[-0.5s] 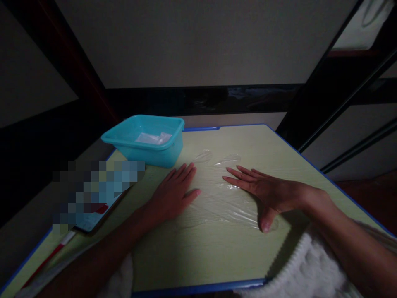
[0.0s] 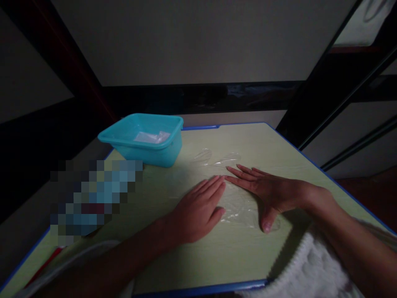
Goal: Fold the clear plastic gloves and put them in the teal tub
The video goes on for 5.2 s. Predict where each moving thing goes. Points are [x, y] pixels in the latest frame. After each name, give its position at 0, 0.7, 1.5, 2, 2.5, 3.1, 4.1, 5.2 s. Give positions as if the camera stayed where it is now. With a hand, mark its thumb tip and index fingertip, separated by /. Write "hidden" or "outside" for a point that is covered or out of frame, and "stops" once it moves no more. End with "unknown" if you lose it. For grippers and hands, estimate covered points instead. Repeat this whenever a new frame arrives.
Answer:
left hand: [219, 208]/[225, 185] [214, 220]/[220, 190] [215, 218]/[220, 187] [210, 194]/[214, 199] [210, 196]/[214, 201] [213, 208]/[223, 212] [213, 207]/[223, 211] [223, 239]/[241, 215]
right hand: [261, 232]/[224, 178] [268, 236]/[228, 179] [290, 247]/[253, 214] [290, 232]/[279, 237] [286, 225]/[278, 235] [289, 234]/[278, 232] [269, 208]/[265, 217] [242, 177]/[240, 176]

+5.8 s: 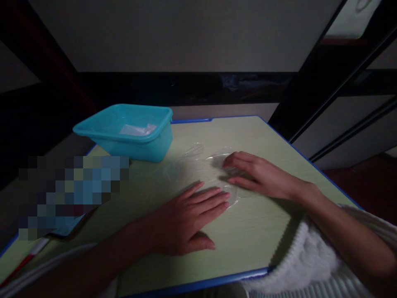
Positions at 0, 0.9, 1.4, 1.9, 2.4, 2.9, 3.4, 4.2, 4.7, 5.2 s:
clear plastic glove: [208, 179] [207, 179] [209, 182] [211, 188] [213, 187] [211, 185] [211, 185] [210, 185] [211, 186] [213, 188]
left hand: [216, 252]/[231, 207] [214, 241]/[221, 197] [217, 258]/[225, 205] [233, 276]/[234, 212] [226, 278]/[231, 215] [220, 280]/[233, 224] [220, 267]/[229, 218] [218, 269]/[232, 219] [219, 272]/[231, 219] [224, 276]/[230, 214]
right hand: [228, 179]/[222, 171] [228, 196]/[212, 167] [229, 184]/[219, 160] [233, 174]/[226, 156] [233, 173]/[229, 154] [233, 173]/[229, 154] [233, 183]/[223, 154] unknown

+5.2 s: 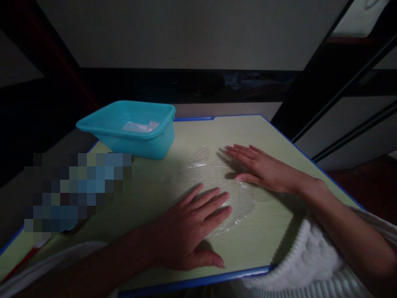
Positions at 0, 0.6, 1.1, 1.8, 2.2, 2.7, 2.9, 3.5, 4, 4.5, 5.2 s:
clear plastic glove: [215, 186] [216, 196] [216, 197] [217, 197] [217, 199] [216, 201] [216, 201] [216, 200] [219, 201] [217, 202] [218, 206]
left hand: [227, 273]/[232, 213] [211, 203]/[207, 179] [211, 203]/[208, 180] [210, 202]/[208, 180] [205, 194]/[207, 179] [198, 186]/[204, 170] [200, 187]/[205, 174] [200, 189]/[204, 179] [202, 194]/[208, 196] [208, 205]/[210, 208] [229, 256]/[236, 233]
right hand: [233, 180]/[224, 153] [205, 160]/[200, 152] [206, 158]/[201, 152] [211, 152]/[203, 147] [217, 155]/[217, 149] [225, 163]/[218, 160] [220, 166]/[217, 173] [223, 163]/[218, 167] [236, 165]/[221, 166] [227, 167]/[208, 158] [214, 179]/[190, 165]

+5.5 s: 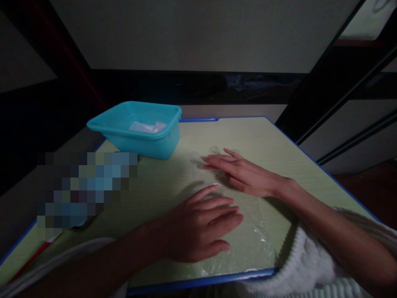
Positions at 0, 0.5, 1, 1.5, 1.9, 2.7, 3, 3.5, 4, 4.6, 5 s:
clear plastic glove: [224, 209] [224, 211] [224, 212] [226, 210] [228, 211] [227, 212] [228, 213] [227, 212] [221, 201] [223, 185] [224, 176]
left hand: [228, 238]/[238, 217] [198, 183]/[204, 168] [202, 183]/[209, 179] [213, 219]/[224, 192] [216, 229]/[227, 196] [219, 233]/[227, 193] [221, 230]/[231, 188] [219, 222]/[231, 191] [211, 197]/[223, 188] [194, 169]/[212, 176] [192, 166]/[205, 159]
right hand: [228, 177]/[202, 162] [231, 166]/[221, 151] [233, 182]/[234, 186] [242, 207]/[246, 215] [243, 207]/[249, 213] [260, 243]/[262, 244] [267, 269]/[265, 262] [263, 256]/[267, 266] [258, 224]/[256, 234] [246, 185]/[251, 184] [240, 168]/[244, 165]

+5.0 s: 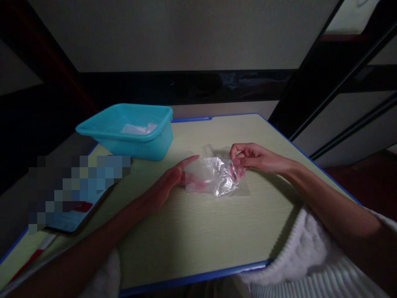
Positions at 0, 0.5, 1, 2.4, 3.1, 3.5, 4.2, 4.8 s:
clear plastic glove: [216, 175] [217, 169] [217, 170] [216, 165] stops
left hand: [182, 166]/[198, 158] [204, 188]/[197, 159] [199, 176]/[195, 159] [192, 173]/[181, 153] [192, 173]/[182, 155] [191, 174]/[173, 148] [191, 170]/[193, 158] [190, 177]/[195, 163]
right hand: [231, 166]/[235, 163] [229, 155]/[235, 155] [230, 155]/[230, 150] [239, 175]/[237, 154] [237, 175]/[234, 158] [235, 171]/[235, 156] [235, 164]/[229, 161] [239, 161]/[230, 155]

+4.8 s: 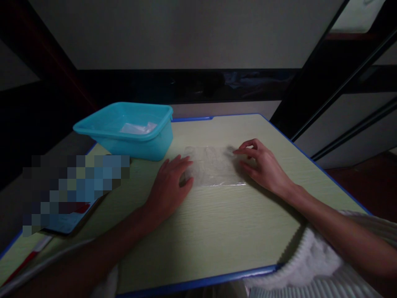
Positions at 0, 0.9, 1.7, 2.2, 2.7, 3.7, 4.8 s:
clear plastic glove: [213, 167] [212, 165] [210, 166] [211, 166] [212, 163] [219, 163] [213, 189]
left hand: [190, 177]/[195, 163] [217, 218]/[215, 181] [207, 197]/[206, 176] [205, 195]/[206, 175] [199, 185]/[205, 175] [184, 161]/[193, 160] [186, 167]/[184, 173]
right hand: [240, 161]/[231, 155] [215, 209]/[210, 169] [232, 185]/[219, 183] [233, 179]/[229, 179] [245, 171]/[232, 170] [257, 153]/[250, 156] [236, 157]/[239, 161]

